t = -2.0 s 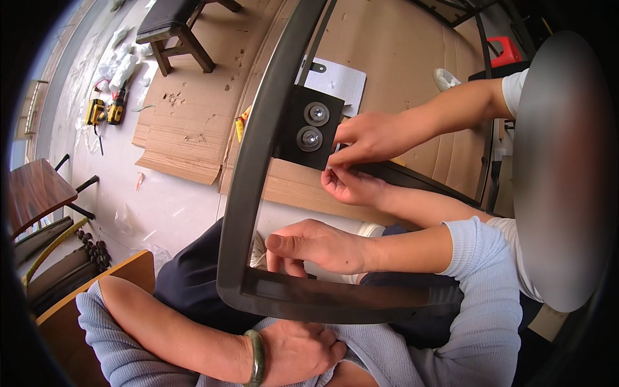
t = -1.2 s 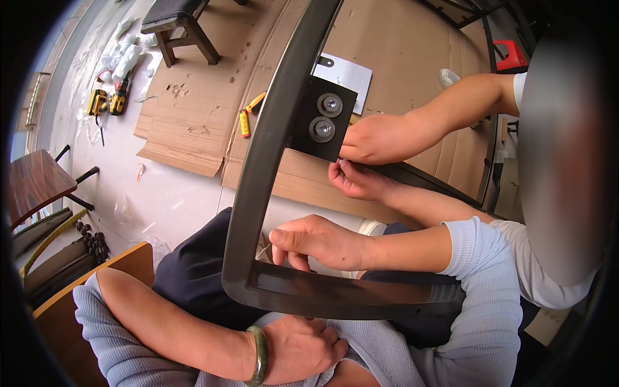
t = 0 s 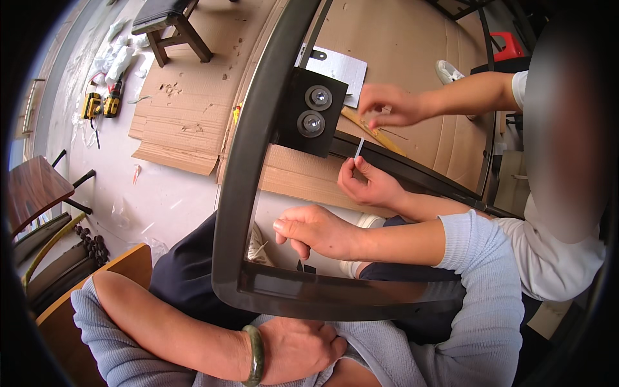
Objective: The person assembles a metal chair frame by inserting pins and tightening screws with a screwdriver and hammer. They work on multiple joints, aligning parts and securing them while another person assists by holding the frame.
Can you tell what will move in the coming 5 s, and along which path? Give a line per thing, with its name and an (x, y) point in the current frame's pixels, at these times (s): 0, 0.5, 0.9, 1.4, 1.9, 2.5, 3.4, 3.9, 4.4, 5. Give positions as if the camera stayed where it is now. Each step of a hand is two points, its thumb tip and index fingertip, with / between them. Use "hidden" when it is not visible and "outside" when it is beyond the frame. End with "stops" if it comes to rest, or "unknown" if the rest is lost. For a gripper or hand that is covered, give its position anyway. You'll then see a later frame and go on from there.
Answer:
left hand: (320, 353)/(322, 344) (321, 353)/(321, 345) (320, 351)/(322, 344) (327, 204)/(323, 198) (361, 168)/(356, 168) (362, 166)/(362, 163) (322, 230)/(315, 237) (320, 195)/(313, 204) (316, 202)/(310, 212) unknown
right hand: (277, 225)/(286, 246) (280, 235)/(289, 247) (280, 239)/(288, 247) (368, 159)/(362, 151) (365, 147)/(364, 142) (366, 148)/(361, 141) (396, 218)/(389, 221) (390, 261)/(384, 247) (391, 261)/(384, 242) (394, 256)/(386, 234)

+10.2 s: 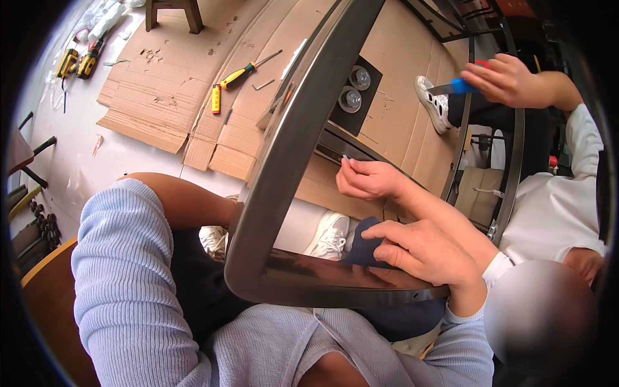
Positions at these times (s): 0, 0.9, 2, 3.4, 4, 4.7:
left hand: (245, 231)/(240, 226) (255, 213)/(253, 210) (256, 207)/(255, 205) (256, 177)/(254, 176) stops
right hand: (379, 255)/(374, 236) (332, 112)/(327, 123) (331, 115)/(316, 112) (317, 115)/(310, 116) (326, 130)/(318, 124) (326, 133)/(321, 128)

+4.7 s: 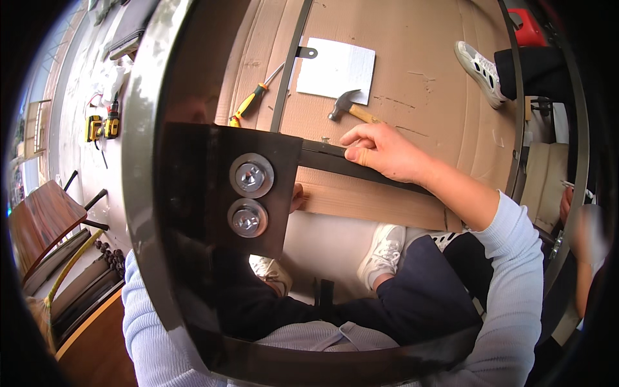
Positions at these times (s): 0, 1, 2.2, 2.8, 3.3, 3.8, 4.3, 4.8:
yellow and black screwdriver: (255, 95) (246, 92) hidden (235, 122) stops
left hand: (301, 200)/(297, 198) (267, 106)/(258, 89) (203, 100)/(240, 103) (170, 125)/(258, 124) (173, 240)/(203, 229) (152, 246)/(205, 204) (144, 249)/(206, 212) (213, 274)/(240, 244)
right hand: (348, 154)/(346, 144) (367, 160)/(366, 146) (341, 148)/(357, 148) (402, 103)/(381, 83) (311, 162)/(278, 147) (246, 216)/(258, 215) (424, 311)/(423, 288) (396, 370)/(398, 342)

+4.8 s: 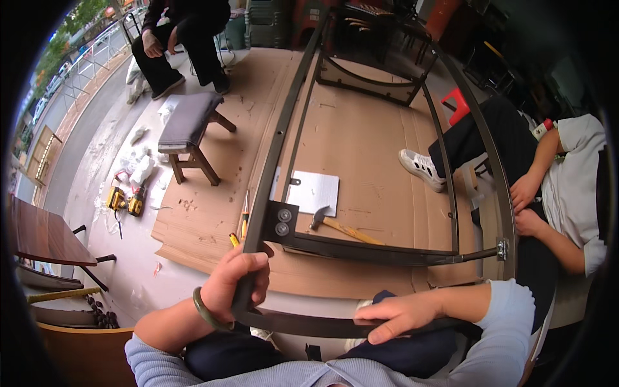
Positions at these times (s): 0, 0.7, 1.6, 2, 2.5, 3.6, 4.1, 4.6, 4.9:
left hand: (259, 259)/(269, 256) (256, 262)/(266, 267) (305, 121)/(294, 123) (298, 135)/(287, 143) (284, 169)/(279, 173) (312, 190)/(293, 186) (208, 159)/(194, 162) (290, 45)/(280, 54) (325, 44)/(315, 46)
right hand: (371, 341)/(371, 335) (369, 342)/(367, 335) (354, 356)/(380, 334) (393, 353)/(404, 331) (416, 354)/(425, 333) (300, 117)/(306, 130) (302, 125)/(311, 139) (295, 135)/(303, 148) (276, 147)/(285, 156)

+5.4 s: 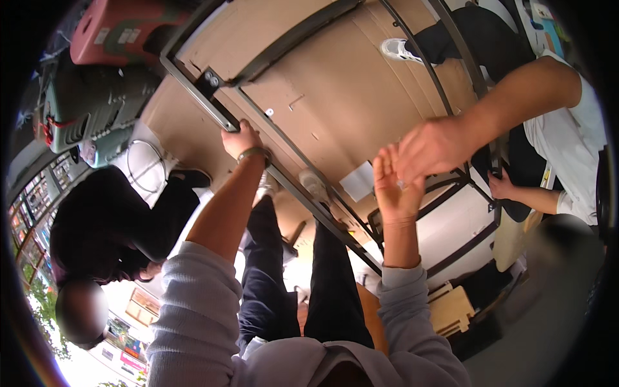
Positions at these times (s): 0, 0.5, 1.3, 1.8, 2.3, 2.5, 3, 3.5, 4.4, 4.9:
handful of small clear plastic plugs: (401, 184) (403, 185) (334, 230) (279, 222) (226, 163) (214, 148) (215, 152) (222, 147) hidden hidden
small clear plastic plug: hidden hidden hidden hidden hidden hidden hidden (210, 180) (250, 103) (248, 100)
left hand: (243, 120)/(240, 125) (245, 117)/(242, 121) (275, 161)/(285, 162) (283, 208)/(293, 221) (209, 153)/(217, 160) (192, 150)/(199, 147) (193, 152)/(198, 155) (202, 147)/(206, 150) (309, 262)/(312, 253) (303, 279)/(310, 272)
right hand: (418, 167)/(401, 155) (425, 168)/(421, 160) (356, 238)/(332, 233) (272, 248)/(273, 245) (225, 187)/(219, 177) (209, 182)/(204, 177) (207, 186)/(201, 183) (211, 181)/(210, 177) (252, 106)/(250, 98) (251, 100)/(250, 97)

